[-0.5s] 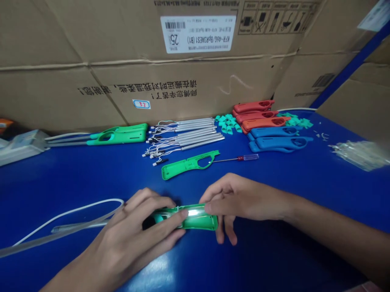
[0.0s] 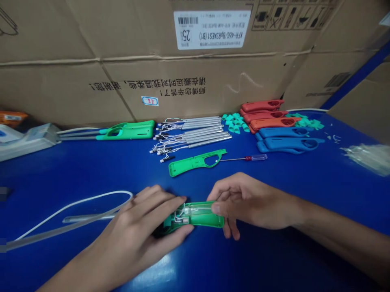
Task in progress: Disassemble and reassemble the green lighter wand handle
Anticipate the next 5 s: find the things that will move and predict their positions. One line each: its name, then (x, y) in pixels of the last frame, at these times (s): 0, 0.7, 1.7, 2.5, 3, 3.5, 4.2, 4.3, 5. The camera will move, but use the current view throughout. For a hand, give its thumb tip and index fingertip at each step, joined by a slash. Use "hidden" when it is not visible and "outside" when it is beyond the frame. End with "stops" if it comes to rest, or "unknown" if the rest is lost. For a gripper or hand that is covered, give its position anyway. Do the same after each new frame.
open green lighter wand with metal nozzle and inner parts: (186, 216) (184, 217) (185, 215) (186, 213) (186, 214) (186, 214) (184, 214) (185, 214) (204, 210)
left hand: (188, 223)/(190, 201) (187, 226)/(191, 205) (186, 226)/(184, 216) (187, 225)/(189, 216) (185, 225)/(188, 218) (183, 226)/(186, 217) (182, 225)/(186, 211) (185, 225)/(186, 207) (165, 219)/(173, 193)
right hand: (204, 211)/(212, 217) (205, 217)/(209, 218) (204, 210)/(211, 213) (204, 211)/(210, 214) (204, 210)/(210, 214) (204, 211)/(209, 215) (206, 205)/(206, 205) (208, 195)/(209, 196) (224, 220)/(217, 202)

